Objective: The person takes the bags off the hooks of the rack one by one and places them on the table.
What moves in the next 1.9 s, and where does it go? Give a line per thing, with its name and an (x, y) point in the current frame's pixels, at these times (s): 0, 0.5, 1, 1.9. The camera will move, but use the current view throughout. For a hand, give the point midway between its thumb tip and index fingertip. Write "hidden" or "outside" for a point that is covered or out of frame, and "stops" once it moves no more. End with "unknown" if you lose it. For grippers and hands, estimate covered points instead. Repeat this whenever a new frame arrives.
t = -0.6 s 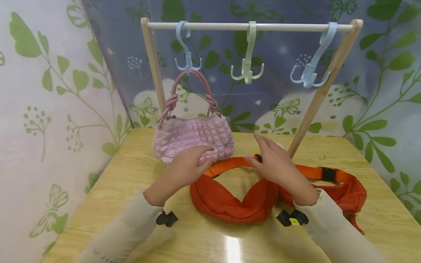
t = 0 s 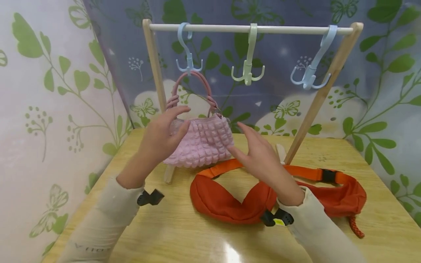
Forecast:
left hand: (191, 116) (183, 82) (177, 56) (191, 29)
right hand: (232, 134) (216, 119) (204, 103) (205, 94)

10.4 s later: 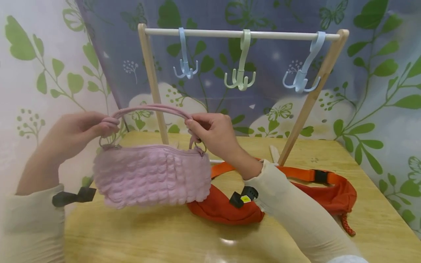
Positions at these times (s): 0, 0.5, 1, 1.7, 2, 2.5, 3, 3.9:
pink puffy handbag: (153, 175) (141, 189) (139, 209) (150, 201) (155, 202) stops
left hand: (121, 126) (106, 139) (108, 150) (133, 145) (144, 149) (147, 156) (149, 159) (147, 147)
right hand: (188, 126) (176, 142) (172, 151) (180, 147) (184, 146) (185, 147) (186, 147) (188, 138)

